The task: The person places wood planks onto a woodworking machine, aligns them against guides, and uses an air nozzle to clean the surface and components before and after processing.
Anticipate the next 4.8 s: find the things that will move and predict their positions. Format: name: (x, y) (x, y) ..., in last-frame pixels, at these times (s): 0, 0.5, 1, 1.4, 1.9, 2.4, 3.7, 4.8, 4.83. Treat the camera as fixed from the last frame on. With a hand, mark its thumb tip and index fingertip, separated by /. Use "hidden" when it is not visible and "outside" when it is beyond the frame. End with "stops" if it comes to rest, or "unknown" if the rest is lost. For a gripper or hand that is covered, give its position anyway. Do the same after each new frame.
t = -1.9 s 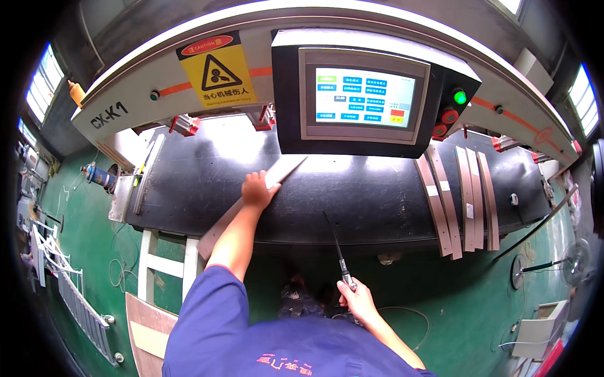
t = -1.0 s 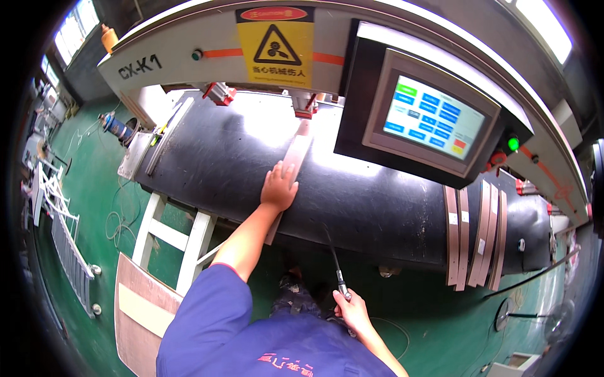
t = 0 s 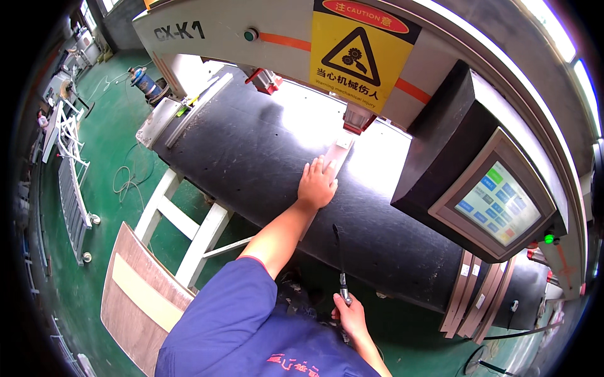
air blow gun with long nozzle: (343, 285) (340, 283) (333, 285) (327, 282) (336, 285) (341, 286) (330, 301) stops
left hand: (334, 180)/(332, 160) (334, 181)/(331, 160) (333, 178)/(331, 157) (335, 177)/(334, 156) (337, 171)/(333, 151) (308, 185)/(303, 164) (316, 210)/(317, 187) stops
right hand: (335, 295)/(335, 305) (332, 293)/(332, 303) (326, 296)/(326, 305) (320, 294)/(321, 303) (326, 297)/(328, 305) (332, 299)/(332, 306) (321, 314)/(324, 321) (326, 313)/(327, 319) (326, 312)/(327, 319)

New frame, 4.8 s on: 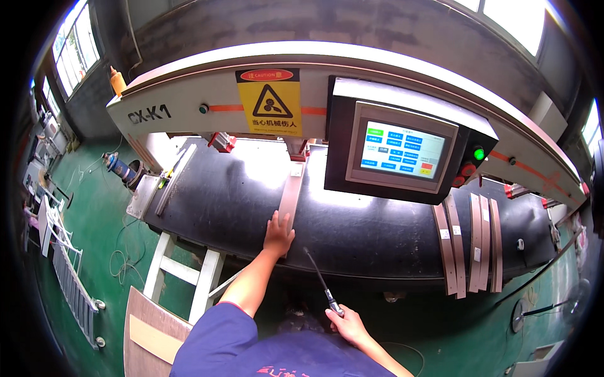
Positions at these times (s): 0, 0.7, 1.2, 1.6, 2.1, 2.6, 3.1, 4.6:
air blow gun with long nozzle: (330, 298) (333, 295) (337, 292) (340, 289) (352, 296) (347, 300) (354, 301) (345, 312)
left hand: (293, 233)/(286, 214) (276, 192)/(259, 176) (221, 131)/(203, 111) (213, 136)/(199, 117) (291, 231)/(283, 216) (289, 239)/(283, 217) (287, 240)/(283, 217) (269, 254)/(283, 211)
right hand: (327, 311)/(332, 319) (328, 309)/(333, 316) (333, 304)/(337, 312) (336, 303)/(340, 310) (346, 308)/(349, 316) (342, 314)/(347, 321) (346, 312)/(352, 319) (346, 326)/(352, 330)

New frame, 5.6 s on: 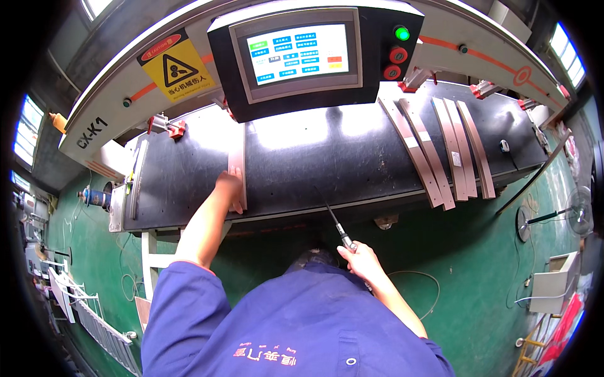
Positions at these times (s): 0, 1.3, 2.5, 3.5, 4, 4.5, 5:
narrow brown wood plank: (237, 162) (237, 162) (253, 173) (252, 175) stops
air blow gun with long nozzle: (342, 233) (334, 238) (334, 237) (320, 240) (321, 231) stops
left hand: (234, 212)/(234, 167) (237, 214)/(237, 167) (273, 209)/(260, 193) (267, 236)/(247, 221) (260, 240)/(243, 225) stops
right hand: (340, 248)/(347, 256) (334, 255)/(343, 261) (333, 256)/(344, 262) (318, 256)/(328, 261) (317, 247)/(325, 254) stops

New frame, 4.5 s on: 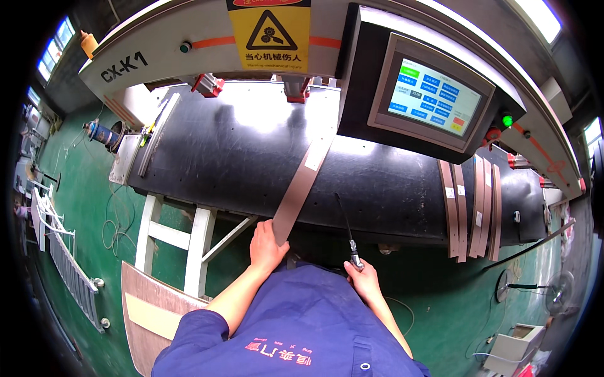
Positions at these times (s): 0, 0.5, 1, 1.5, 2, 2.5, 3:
narrow brown wood plank: (303, 181) (302, 182) (299, 188) (300, 185) (297, 194) (299, 191) (301, 188)
left hand: (285, 242)/(273, 222) (286, 244)/(270, 222) (278, 256)/(262, 241) (282, 249)/(267, 231) (275, 265)/(258, 248) (283, 251)/(267, 233) (289, 244)/(275, 219)

